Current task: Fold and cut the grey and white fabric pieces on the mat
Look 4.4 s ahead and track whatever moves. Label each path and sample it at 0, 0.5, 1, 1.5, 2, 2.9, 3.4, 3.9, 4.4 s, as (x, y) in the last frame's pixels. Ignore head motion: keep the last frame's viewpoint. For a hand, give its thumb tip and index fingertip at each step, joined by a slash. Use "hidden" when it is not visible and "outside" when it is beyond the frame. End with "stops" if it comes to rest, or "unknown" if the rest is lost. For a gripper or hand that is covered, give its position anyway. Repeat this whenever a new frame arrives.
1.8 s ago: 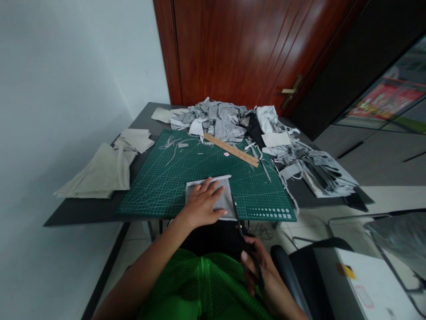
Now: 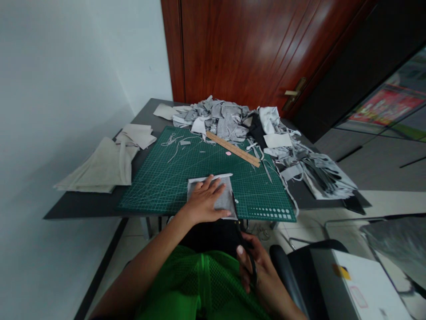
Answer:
black scissors: (242, 239) (242, 239) (248, 246) (248, 246) (243, 241) (235, 232) stops
light grey fabric piece: (212, 196) (211, 196) (211, 199) (208, 198) (204, 200) stops
left hand: (228, 214)/(225, 187) (229, 213)/(226, 186) (237, 217)/(225, 198) (225, 204)/(216, 186) (218, 194)/(213, 191) (218, 201)/(214, 182) stops
right hand: (239, 246)/(238, 237) (239, 246)/(236, 237) (252, 260)/(243, 249) (256, 266)/(245, 252) (247, 254)/(237, 242) (234, 239)/(231, 231) (233, 239)/(230, 231) stops

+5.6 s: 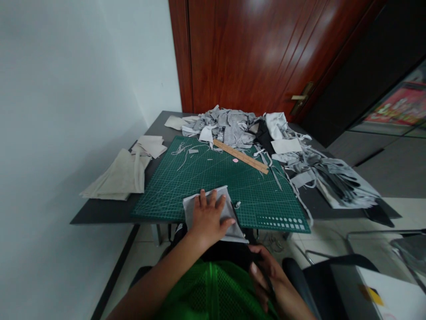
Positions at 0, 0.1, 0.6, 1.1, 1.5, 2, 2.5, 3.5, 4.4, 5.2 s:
black scissors: (250, 253) (254, 257) (250, 250) (248, 241) (242, 234) (239, 231) (239, 229) (240, 229) (236, 227) (236, 229)
light grey fabric piece: (212, 215) (212, 218) (210, 209) (210, 208) (210, 211) (210, 212) (209, 209) stops
left hand: (233, 219)/(224, 197) (237, 220)/(224, 199) (224, 199)/(224, 192) (221, 194)/(218, 190) (221, 195)/(219, 195) (216, 196)/(220, 198) (214, 191)/(215, 186) (211, 195)/(216, 188) (222, 196)/(219, 180) (222, 197)/(218, 180)
right hand: (250, 261)/(246, 250) (256, 268)/(248, 256) (256, 266)/(247, 254) (253, 252)/(246, 242) (246, 241)/(242, 234) (239, 237)/(237, 232) (240, 237)/(238, 233) (242, 237)/(239, 232) (238, 235)/(236, 231) (236, 238)/(235, 232)

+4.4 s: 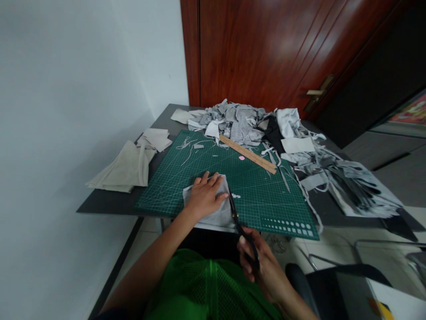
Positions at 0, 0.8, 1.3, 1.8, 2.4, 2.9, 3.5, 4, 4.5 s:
black scissors: (240, 228) (240, 230) (239, 228) (240, 223) (235, 212) stops
right hand: (241, 237)/(239, 232) (239, 240)/(238, 233) (241, 240)/(241, 233) (243, 230)/(243, 228) (236, 219)/(237, 219) (235, 219)/(237, 218) stops

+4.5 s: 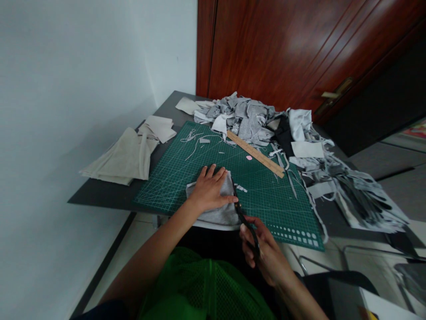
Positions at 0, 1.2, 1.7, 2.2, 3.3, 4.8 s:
black scissors: (241, 215) (240, 211) (238, 207) stops
right hand: (242, 226)/(242, 222) (243, 217)/(243, 216) (240, 214)/(240, 212) (238, 214)/(240, 212) (237, 216)/(238, 213) (237, 212)/(240, 209)

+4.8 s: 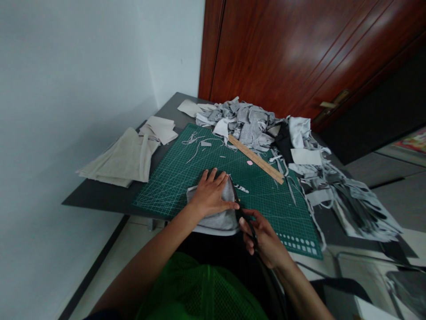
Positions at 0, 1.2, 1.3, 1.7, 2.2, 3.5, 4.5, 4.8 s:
black scissors: (240, 212) (265, 211) (274, 217) (247, 251) (260, 246) (243, 208) (247, 208) (246, 214)
light grey fabric piece: (213, 206) (212, 200) (209, 193) (210, 193) (224, 199) (219, 194) (225, 191) (234, 190)
left hand: (240, 207)/(229, 176) (232, 193)/(221, 170) (227, 184)/(212, 165) (220, 178)/(209, 163) (234, 212)/(234, 205) (229, 189)/(225, 179) (223, 199)/(214, 180) (229, 194)/(221, 181)
right hand: (240, 219)/(241, 215) (265, 217)/(267, 214) (271, 224)/(273, 219) (259, 267)/(250, 255) (267, 263)/(262, 253) (243, 215)/(238, 201) (244, 210)/(235, 202) (250, 215)/(241, 208)

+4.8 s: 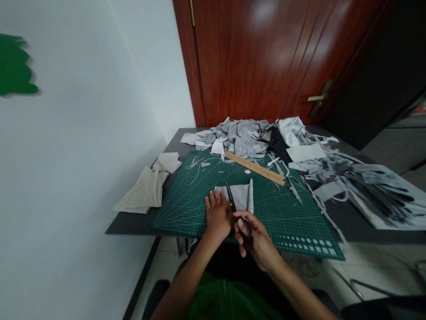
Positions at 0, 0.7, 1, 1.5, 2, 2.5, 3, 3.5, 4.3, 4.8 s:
black scissors: (237, 219) (241, 236) (238, 243) (243, 277) (241, 284) (244, 281) (258, 252) (258, 237) (255, 225) (255, 256)
light grey fabric piece: (236, 200) (234, 206) (232, 208) (232, 211) (230, 213) (229, 214) (231, 202) (220, 201) (213, 209) (224, 203)
left hand: (230, 205)/(223, 194) (217, 219)/(222, 213) (211, 226)/(220, 223) (213, 230)/(220, 222) (210, 236)/(217, 229) (210, 238)/(216, 233) (226, 250)/(227, 221) (237, 234)/(232, 220) (230, 219)/(238, 209) (235, 188)/(234, 184)
right hand: (238, 219)/(234, 215) (240, 246)/(238, 238) (238, 256)/(235, 248) (253, 313)/(245, 296) (250, 315)/(246, 310) (257, 310)/(249, 301) (269, 269)/(262, 261) (263, 251)/(259, 239) (252, 237)/(251, 223) (267, 284)/(259, 264)

